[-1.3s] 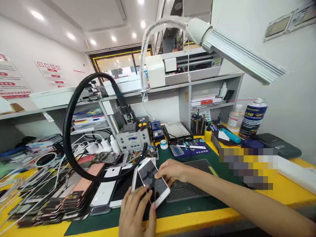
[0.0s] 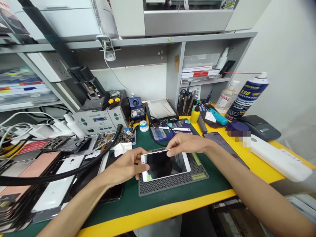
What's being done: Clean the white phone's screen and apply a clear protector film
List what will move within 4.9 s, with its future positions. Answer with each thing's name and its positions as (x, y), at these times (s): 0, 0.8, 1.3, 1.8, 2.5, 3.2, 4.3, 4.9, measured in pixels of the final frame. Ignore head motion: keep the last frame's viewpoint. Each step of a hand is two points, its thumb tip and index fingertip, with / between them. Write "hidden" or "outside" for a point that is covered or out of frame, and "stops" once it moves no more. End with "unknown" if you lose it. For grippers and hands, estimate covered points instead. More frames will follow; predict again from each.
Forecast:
left hand: (154, 171)/(151, 161) (154, 163)/(153, 159) (152, 163)/(154, 158) (153, 162)/(154, 158) (154, 162)/(155, 159) (152, 180)/(153, 153) (151, 180)/(152, 154) (151, 177)/(149, 159)
right hand: (167, 158)/(166, 156) (176, 155)/(167, 152) (175, 155)/(167, 152) (174, 154)/(166, 153) (174, 152)/(169, 152) (178, 152)/(173, 151) (178, 155)/(173, 153) (173, 150)/(174, 153)

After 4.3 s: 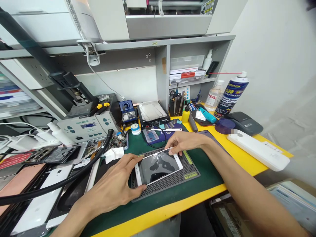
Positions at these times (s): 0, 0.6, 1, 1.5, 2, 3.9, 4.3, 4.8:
clear screen protector film: (159, 166) (157, 165) (157, 164) (152, 159) (124, 150) hidden hidden (109, 147)
left hand: (143, 184)/(144, 157) (143, 181)/(141, 163) (142, 170)/(140, 163) (137, 154)/(134, 157) (122, 148)/(124, 149) unknown
right hand: (169, 156)/(165, 155) (165, 152)/(166, 154) (163, 149)/(164, 152) (162, 133)/(165, 150) (165, 124)/(165, 143) (149, 149)/(143, 154) (219, 172)/(226, 151) (226, 163)/(236, 150)

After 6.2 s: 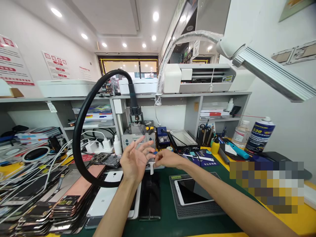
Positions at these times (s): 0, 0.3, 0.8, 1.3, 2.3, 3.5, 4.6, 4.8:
clear screen protector film: (142, 150) (154, 158) (170, 159) (172, 166) (176, 167) (182, 164) (179, 164) (179, 163)
small white cleaning wipe: (152, 167) (176, 170) (187, 161) (182, 157) (181, 164) (188, 147) (184, 142) (187, 144)
left hand: (136, 142)/(145, 137) (150, 145)/(156, 145) (162, 151)/(174, 151) (166, 154)/(177, 151) (171, 157)/(181, 153) (174, 158)/(183, 156) (173, 156)/(179, 155) (171, 155)/(177, 153)
right hand: (152, 166)/(153, 163) (172, 163)/(174, 167) (188, 153)/(187, 158) (185, 163)/(181, 168) (188, 168)/(183, 173) (190, 149)/(187, 150) (184, 144)/(182, 145) (187, 144)/(186, 147)

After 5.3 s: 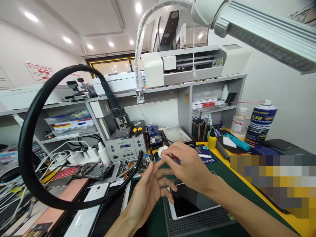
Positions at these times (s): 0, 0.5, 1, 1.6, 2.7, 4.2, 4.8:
clear screen protector film: (160, 172) (154, 169) (151, 162) (155, 159) (158, 167) (159, 170) (153, 171)
small white cleaning wipe: (162, 152) (147, 183) (146, 188) (160, 178) (157, 176) (158, 149) (150, 165)
left hand: (155, 160)/(170, 158) (145, 158)/(162, 154) (142, 158)/(155, 151) (147, 157)/(156, 151) (151, 159)/(160, 152) (149, 158)/(166, 156) (144, 157)/(164, 155)
right hand: (166, 155)/(163, 159) (150, 189)/(146, 195) (149, 195)/(147, 205) (164, 182)/(161, 189) (166, 178)/(162, 185) (160, 154)/(157, 158) (155, 165)/(151, 169)

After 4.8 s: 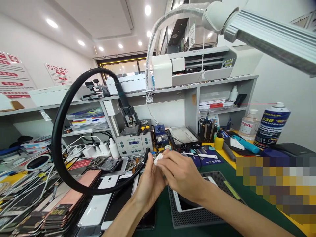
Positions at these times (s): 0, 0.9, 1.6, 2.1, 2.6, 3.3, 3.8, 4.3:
clear screen protector film: (161, 165) (160, 164) (160, 162) (160, 164) (163, 165) (168, 160) (178, 161) (170, 167)
small white cleaning wipe: (159, 159) (159, 156) (160, 159) (158, 164) (163, 152) (166, 138) (183, 137) (166, 164)
left hand: (153, 151)/(171, 151) (153, 153)/(172, 152) (153, 154)/(170, 151) (152, 154)/(168, 151) (153, 154)/(170, 151) (157, 154)/(166, 150) (159, 156)/(168, 151) (157, 156)/(164, 150)
right hand: (163, 159)/(159, 162) (164, 160)/(158, 161) (165, 163)/(159, 165) (163, 164)/(157, 166) (165, 159)/(159, 160) (169, 139)/(165, 141) (183, 136)/(180, 138) (172, 167)/(166, 170)

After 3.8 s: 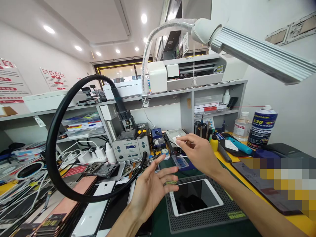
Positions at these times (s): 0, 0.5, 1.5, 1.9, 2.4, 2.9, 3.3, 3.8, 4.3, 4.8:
clear screen protector film: (174, 165) (166, 171) (181, 172) (180, 173) (177, 171) (171, 169) (163, 167) (162, 163) (154, 174) (148, 176)
small white cleaning wipe: (178, 140) (162, 168) (178, 144) (175, 147) (182, 151) (180, 150) (178, 151) (175, 161) (182, 202) (210, 188)
left hand: (155, 160)/(164, 155) (154, 160)/(161, 154) (163, 167)/(179, 166) (165, 168)/(180, 167) (160, 165)/(175, 161) (156, 162)/(170, 157) (155, 160)/(168, 155) (155, 166)/(165, 153) (146, 159)/(148, 141) (148, 164)/(143, 150)
right hand: (178, 140)/(175, 141) (168, 171)/(162, 174) (182, 145)/(175, 145) (174, 153)/(169, 155) (181, 153)/(182, 157) (178, 147)/(177, 152) (176, 148)/(177, 154) (172, 160)/(174, 166) (180, 190)/(183, 200) (213, 190)/(209, 195)

